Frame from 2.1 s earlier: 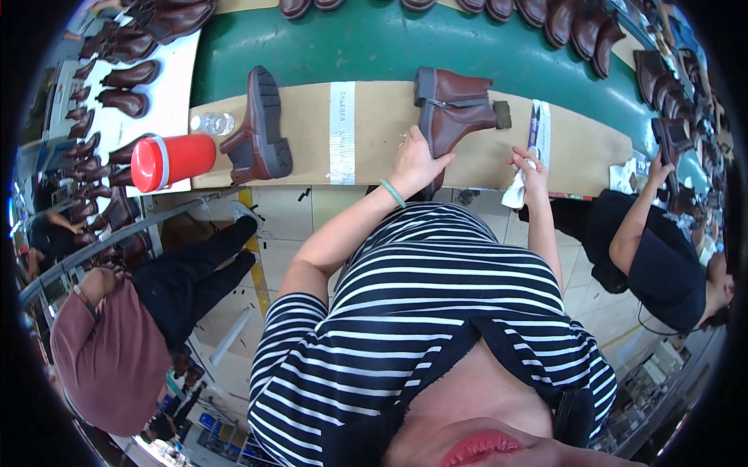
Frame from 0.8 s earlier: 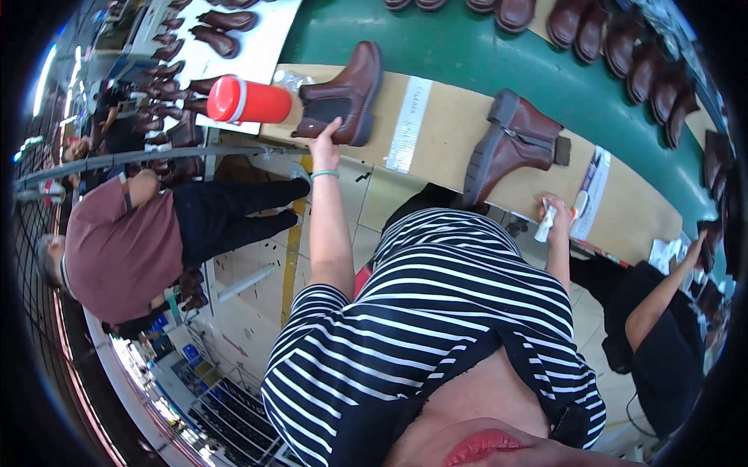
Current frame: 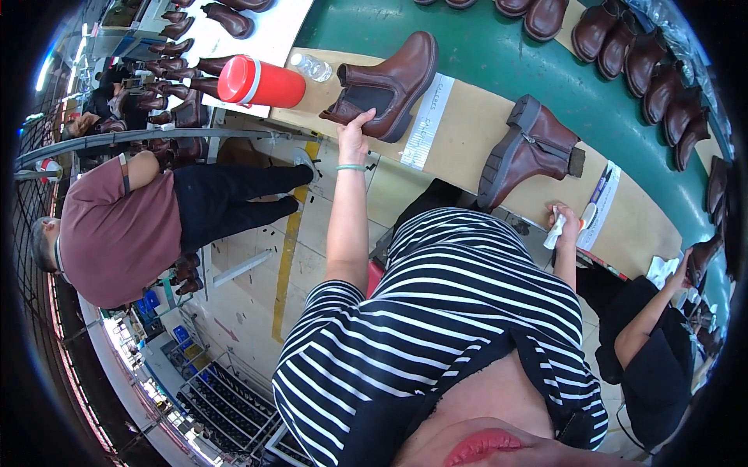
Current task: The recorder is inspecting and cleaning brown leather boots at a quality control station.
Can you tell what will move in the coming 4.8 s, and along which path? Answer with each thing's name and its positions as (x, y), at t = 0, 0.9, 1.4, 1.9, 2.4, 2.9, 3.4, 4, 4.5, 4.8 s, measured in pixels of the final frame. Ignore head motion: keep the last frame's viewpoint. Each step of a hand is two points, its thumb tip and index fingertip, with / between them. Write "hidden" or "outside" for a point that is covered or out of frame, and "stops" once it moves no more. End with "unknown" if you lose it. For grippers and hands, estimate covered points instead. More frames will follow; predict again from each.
brown leather ankle boot: (386, 91) (412, 101) (421, 96) (422, 94) (420, 92) (422, 93) (421, 93) (420, 94) (438, 134) (446, 150)
white cloth: (555, 231) (558, 223) (561, 194) (465, 151) (442, 147) (449, 149) (454, 156) (454, 157) (572, 207) (567, 225)
small brown rubbing block: (576, 162) (576, 162) (577, 160) (442, 105) (423, 100) (431, 100) (433, 107) (431, 106) (588, 157) (576, 186)
left hand: (373, 113)/(359, 99) (396, 137)/(369, 113) (410, 90)/(405, 95) (402, 93)/(406, 93) (405, 97)/(411, 96) (405, 97)/(410, 96) (405, 98)/(411, 95) (406, 97)/(413, 94) (470, 181)/(459, 185) (480, 198)/(469, 206)
right hand: (561, 207)/(556, 204) (578, 196)/(582, 193) (576, 165)/(589, 171) (443, 115)/(454, 103) (427, 113)/(436, 101) (433, 112)/(439, 101) (435, 113)/(440, 105) (434, 117)/(437, 107) (580, 157)/(590, 155) (575, 185)/(583, 189)

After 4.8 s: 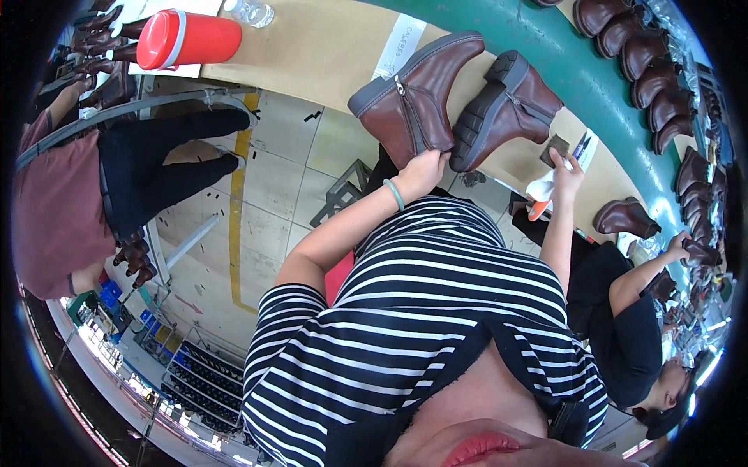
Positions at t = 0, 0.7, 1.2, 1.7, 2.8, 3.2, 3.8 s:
brown leather ankle boot: (506, 110) (506, 110) (502, 95) (522, 62) (517, 106) (522, 123) (524, 89)
brown leather ankle boot: (414, 102) (417, 102) (384, 76) (448, 93) (457, 84) (464, 85) (445, 84)
white cloth: (541, 188) (532, 185) (538, 154) (520, 133) (547, 74) (514, 86) (480, 163)
left hand: (452, 157)/(437, 165) (407, 185)/(404, 170) (319, 97)/(325, 94) (476, 29)/(463, 27) (509, 65)/(529, 26) (486, 59)/(504, 20) outside
right hand: (553, 150)/(559, 153) (539, 151)/(539, 140) (547, 108)/(548, 112) (532, 85)/(535, 88) (554, 43)/(557, 39) (529, 46)/(531, 36) (464, 110)/(472, 91)

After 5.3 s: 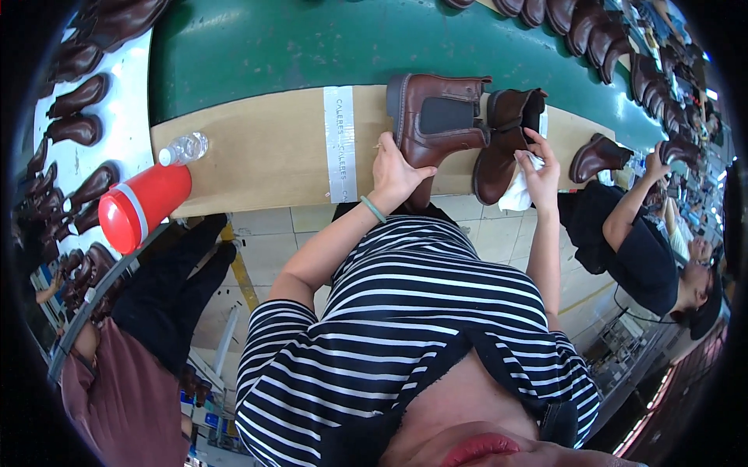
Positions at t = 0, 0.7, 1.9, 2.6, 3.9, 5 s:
brown leather ankle boot: (432, 126) (384, 116) (384, 146) (380, 173) stops
white cloth: (518, 187) (455, 149) (445, 102) (373, 169) (376, 163) (394, 163)
left hand: (432, 170)/(394, 138) (390, 170)/(349, 136) (353, 121)/(355, 118) (333, 134)/(348, 137) (339, 144)/(352, 142) (338, 141)/(352, 142)
right hand: (519, 154)/(527, 132) (427, 116)/(429, 109) (428, 81)/(415, 61) (351, 142)/(355, 136) (354, 134)/(359, 124) (364, 141)/(368, 135)

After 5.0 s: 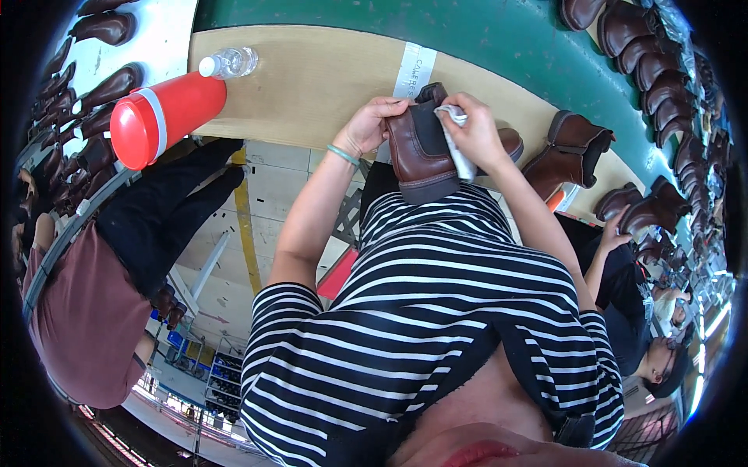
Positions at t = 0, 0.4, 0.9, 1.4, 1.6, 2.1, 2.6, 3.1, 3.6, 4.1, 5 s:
brown leather ankle boot: (437, 149) (438, 148) (436, 149) (439, 149) (438, 149) (439, 151) (439, 156) (443, 144) (448, 134) stops
white cloth: (458, 145) (451, 139) (444, 138) (441, 137) (451, 136) (448, 140) (439, 156) (466, 113) (604, 2) outside (522, 20)
pair of brown boots: hidden hidden hidden hidden hidden hidden (618, 0) (618, 0) outside outside outside
left hand: (406, 102)/(419, 107) (403, 100)/(416, 106) (405, 99)/(417, 105) (407, 96)/(418, 103) (407, 98)/(420, 105) (409, 99)/(422, 107) (408, 105)/(418, 109) (407, 97)/(418, 102) (403, 91)/(410, 95) stops
right hand: (436, 112)/(441, 107) (431, 108)/(435, 102) (428, 103)/(431, 99) (427, 105)/(430, 98) (431, 107)/(434, 102) (431, 106)/(433, 101) (424, 116)/(428, 110) (461, 65)/(469, 61) outside outside outside

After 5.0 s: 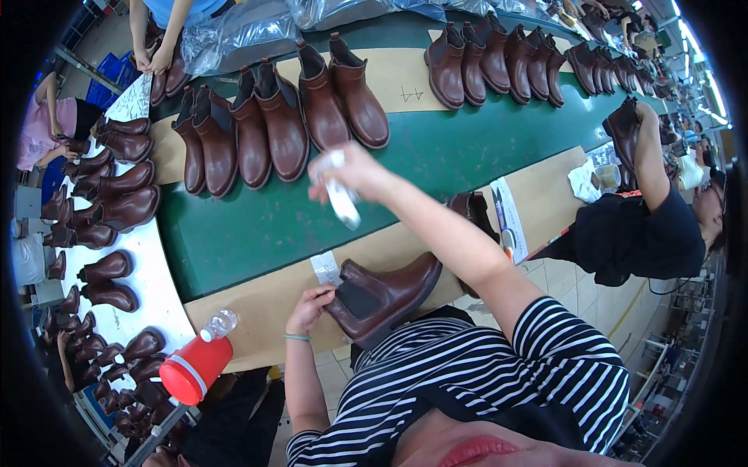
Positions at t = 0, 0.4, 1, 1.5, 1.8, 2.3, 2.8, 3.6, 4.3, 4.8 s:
white cloth: (342, 201) (383, 306) (385, 305) (404, 296) (374, 307) (376, 303) (377, 304) (383, 301) (382, 301) (554, 254)
left hand: (331, 292)/(337, 288) (333, 293)/(340, 289) (333, 297)/(340, 292) (334, 288)/(343, 283) (335, 289)/(346, 287) (336, 289)/(347, 288) (339, 288)/(349, 284) (342, 286)/(352, 284) (348, 287)/(357, 284) (341, 289)/(348, 285)
right hand: (323, 182)/(316, 174) (360, 300)/(357, 295) (363, 297)/(362, 292) (379, 283)/(379, 277) (353, 295)/(352, 287) (352, 288)/(352, 283) (354, 292)/(355, 286) (360, 287)/(361, 282) (359, 288)/(360, 283) (540, 233)/(536, 226)

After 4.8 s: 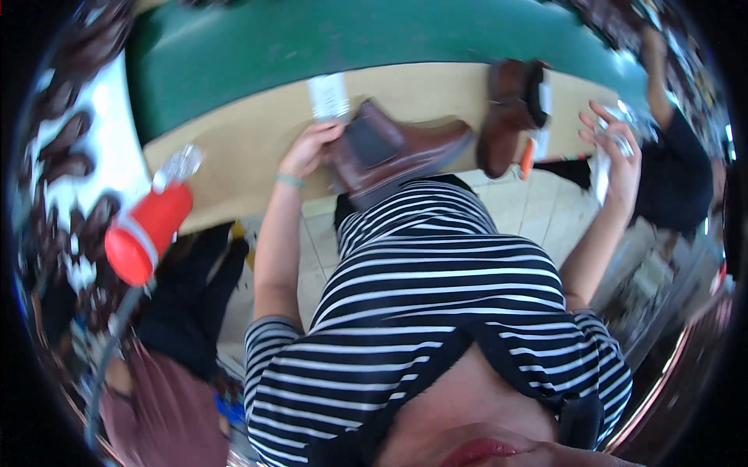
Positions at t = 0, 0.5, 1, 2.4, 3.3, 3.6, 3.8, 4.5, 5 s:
white cloth: (602, 166) (522, 165) (528, 148) (422, 79) (415, 108) (413, 113) (427, 94) (416, 109) (415, 121)
small brown rubbing block: hidden hidden hidden (358, 81) (352, 121) (346, 127) (359, 102) (352, 123) (350, 133)
left hand: (338, 127)/(347, 125) (329, 124)/(338, 119) (337, 121)/(344, 119) (348, 112)/(361, 115) stops
right hand: (595, 137)/(593, 128) (525, 130)/(529, 126) (520, 118)/(519, 113) (372, 87)/(358, 83) (372, 112)/(351, 110) (369, 108)/(347, 105) (374, 101)/(353, 98) (368, 107)/(348, 103) (375, 112)/(354, 111)

